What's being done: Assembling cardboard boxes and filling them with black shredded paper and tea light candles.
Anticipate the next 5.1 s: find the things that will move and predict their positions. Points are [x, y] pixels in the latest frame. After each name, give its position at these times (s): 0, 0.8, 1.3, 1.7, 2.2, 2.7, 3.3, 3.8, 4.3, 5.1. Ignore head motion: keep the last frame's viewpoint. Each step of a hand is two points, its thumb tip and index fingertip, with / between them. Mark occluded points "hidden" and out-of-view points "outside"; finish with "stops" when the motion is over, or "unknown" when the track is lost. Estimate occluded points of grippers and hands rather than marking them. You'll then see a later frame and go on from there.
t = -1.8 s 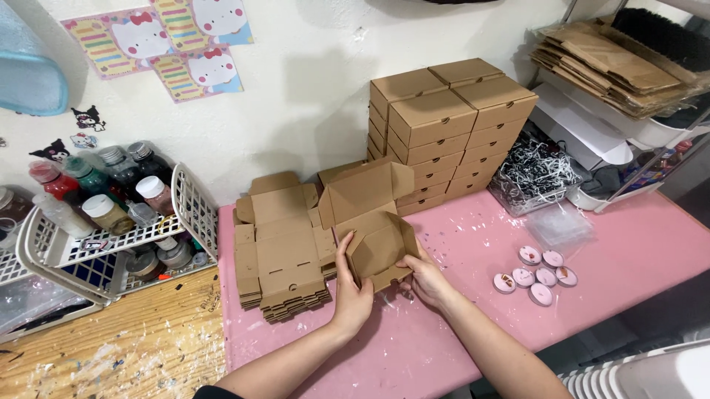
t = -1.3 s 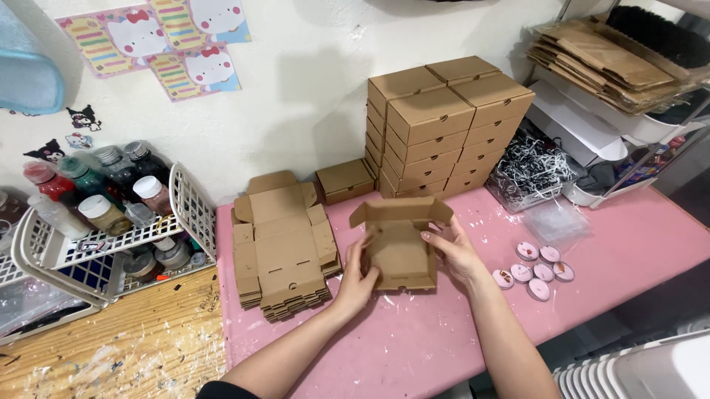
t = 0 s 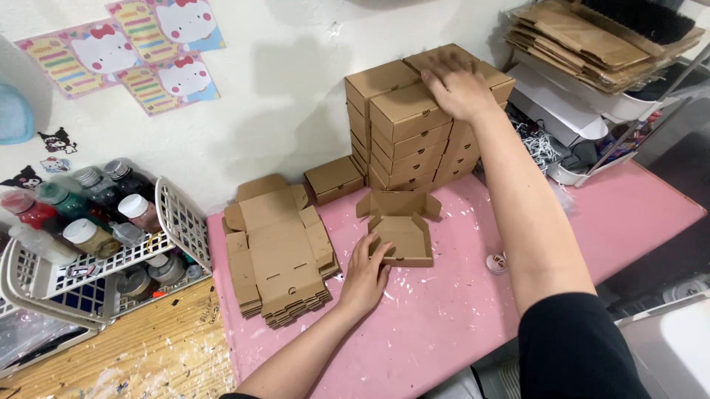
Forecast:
brown cardboard mailer box: [398, 233] [407, 248] [405, 248] [417, 239] stops
closed brown cardboard box: [488, 83] [488, 83] [488, 83] [488, 83] [488, 83] [491, 84] [502, 86] [502, 86] [487, 91] [481, 98]
left hand: [388, 270]/[388, 243] [362, 122]/[341, 134] [369, 109]/[357, 127] [359, 107]/[359, 117] [359, 92]/[358, 109] [359, 92]/[370, 98] [448, 131]/[442, 118] [441, 136]/[445, 111] [422, 132]/[370, 109] [529, 175]/[511, 142]
right hand: [423, 78]/[428, 62] [420, 222]/[447, 193] [432, 229]/[442, 205] [456, 198]/[471, 177] [536, 48]/[516, 60] [519, 45]/[490, 75] [507, 177]/[514, 156] [533, 116]/[544, 100] [503, 91]/[500, 87] [520, 155]/[521, 145]

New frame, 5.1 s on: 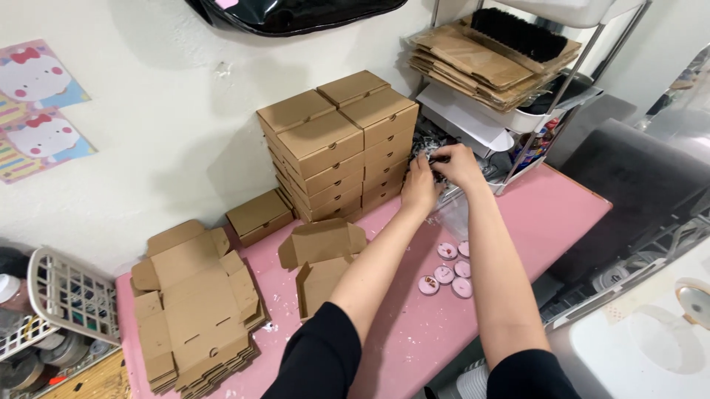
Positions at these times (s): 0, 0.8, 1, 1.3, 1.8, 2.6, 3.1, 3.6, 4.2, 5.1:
clump of black and white shredded paper: [437, 162] [441, 144] [432, 148] [436, 141] [394, 165] [410, 175] [414, 197] [329, 277] [327, 283] [335, 296]
left hand: [443, 183]/[422, 153] [455, 173]/[421, 147] [434, 175]/[431, 179] [445, 182]/[425, 167] [422, 182]/[419, 170] [411, 166]/[413, 157] [425, 199]/[428, 189] [306, 263]/[318, 260] [329, 305]/[320, 287] [339, 325]/[318, 288]
right hand: [434, 164]/[434, 154] [451, 134]/[449, 120] [441, 142]/[439, 130] [450, 138]/[447, 124] [417, 160]/[410, 139] [434, 183]/[429, 162] [429, 201]/[424, 183] [353, 280]/[342, 270] [339, 282]/[325, 262] [343, 291]/[339, 281]

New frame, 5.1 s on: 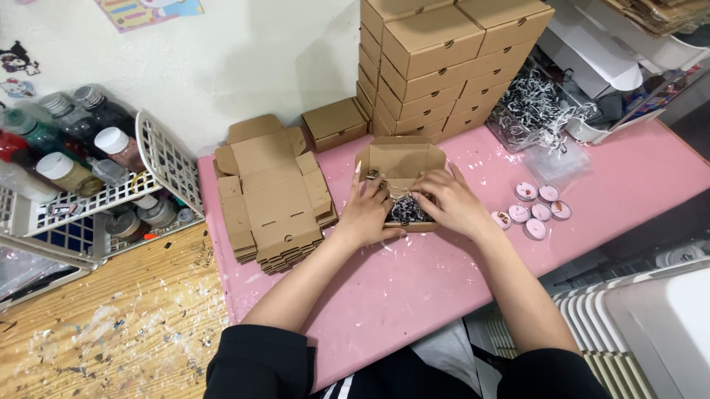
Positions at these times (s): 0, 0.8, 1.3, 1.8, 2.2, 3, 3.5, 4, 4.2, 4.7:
clump of black and white shredded paper: [404, 206] [426, 203] [419, 204] [415, 205] [416, 204] [419, 207] [397, 206] stops
small clear plastic bag: hidden hidden hidden hidden [564, 158] [560, 160] [410, 166] [406, 178] [401, 198] [391, 202]
pink tea light candle: [500, 219] [500, 219] [452, 214] [445, 201] stops
cluster of pink tea light candles: [538, 208] [487, 194] [478, 189] [493, 185] stops
left hand: [402, 235]/[387, 197] [408, 234]/[407, 198] [401, 239]/[414, 204] [406, 242]/[409, 207] [411, 230]/[407, 207] [413, 204]/[406, 172] [401, 182]/[404, 174] [396, 175]/[395, 162] [402, 193]/[397, 177] [402, 199]/[398, 173]
right hand: [419, 200]/[414, 191] [494, 195]/[509, 177] [452, 230]/[484, 170] [433, 210]/[436, 173] [525, 157]/[535, 159] [523, 152]/[529, 152] [444, 170]/[446, 163] [421, 192]/[426, 167] [422, 198]/[442, 149] [420, 197]/[421, 181]

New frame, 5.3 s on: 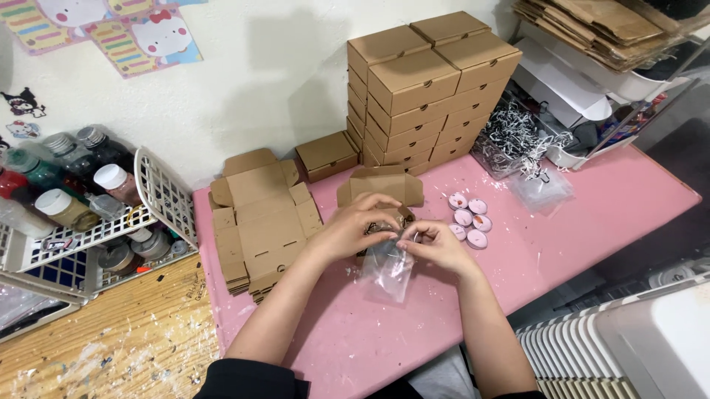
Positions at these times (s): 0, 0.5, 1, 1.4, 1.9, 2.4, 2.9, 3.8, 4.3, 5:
brown cardboard mailer box: [382, 205] [382, 205] [382, 205] [382, 205] [382, 205] [382, 205] [382, 205] [384, 225] [389, 236] [387, 226]
small clear plastic bag: [388, 266] [388, 248] [394, 246] [394, 258] [386, 252] [401, 223] [384, 240] stops
pink tea light candle: [434, 232] [434, 232] [419, 205] [400, 228] [386, 252] [413, 225] [388, 240] stops
left hand: [392, 240]/[395, 229] [389, 236]/[382, 228] [389, 240]/[387, 232] [388, 248]/[392, 240] [393, 229]/[390, 224] [375, 220]/[365, 199] [367, 239]/[349, 201] [391, 268]/[340, 212] [393, 272]/[358, 208] [389, 261]/[349, 208]
right hand: [402, 246]/[400, 243] [441, 220]/[446, 201] [421, 219]/[413, 188] [415, 238]/[386, 215] [412, 235]/[400, 205] [432, 214]/[429, 204] [397, 241]/[398, 215] [421, 217]/[429, 201] [421, 220]/[419, 210] [400, 235]/[431, 189]

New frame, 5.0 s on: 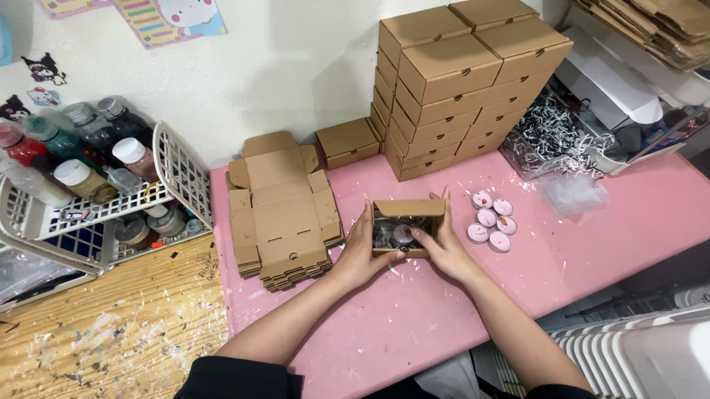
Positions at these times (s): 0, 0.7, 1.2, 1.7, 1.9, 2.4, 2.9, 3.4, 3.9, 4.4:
brown cardboard mailer box: [406, 227] [404, 228] [370, 194] [345, 127] [355, 129] [345, 124] stops
brown cardboard mailer box: [283, 207] [283, 207] [283, 207] [283, 207] [283, 207] [273, 208] [319, 179] [370, 197] [382, 221] [373, 220]
left hand: [402, 258]/[364, 201] [394, 245]/[378, 211] [369, 223]/[347, 186] [343, 150]/[324, 120] [339, 156]/[321, 131] [301, 221]/[293, 209] [244, 200]/[239, 175] [331, 319]/[301, 184] [366, 271]/[338, 204] [349, 307]/[339, 207]
right hand: [415, 233]/[452, 187] [418, 251]/[413, 216] [409, 247]/[415, 205] [366, 258]/[354, 236] [331, 257]/[318, 234] [317, 220]/[315, 215] [392, 231]/[385, 225] [436, 226]/[431, 227] [412, 251]/[435, 207] [404, 253]/[410, 194]

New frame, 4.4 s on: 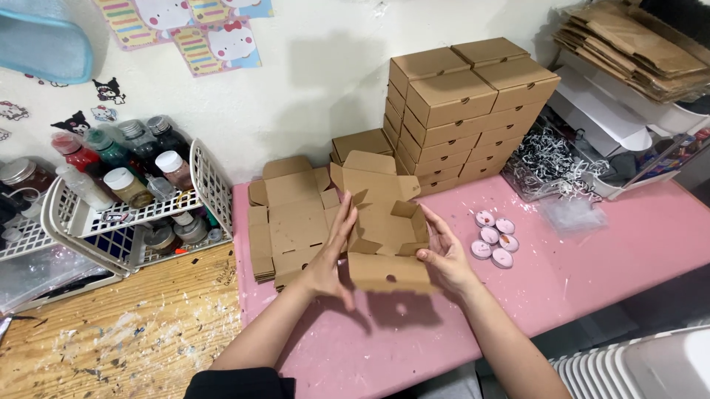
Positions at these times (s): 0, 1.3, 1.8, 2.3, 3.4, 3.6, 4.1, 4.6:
brown cardboard mailer box: [385, 229] [413, 235] [418, 217] [421, 217] [415, 224] stops
clump of black and white shredded paper: hidden hidden hidden [556, 156] [560, 135] [563, 136] [575, 125] [586, 96]
left hand: [362, 303]/[356, 212] [406, 279]/[376, 221] [412, 255]/[399, 209] [414, 261]/[413, 210] [566, 162]/[557, 147] [561, 160]/[560, 142] [560, 154]/[556, 156] [558, 178]/[559, 141]
right hand: [413, 257]/[420, 205] [436, 226]/[440, 209] [447, 205]/[475, 182] [558, 161]/[567, 153] [566, 137]/[568, 132] [563, 140]/[573, 128] [590, 126]/[590, 115] [609, 105]/[602, 86]

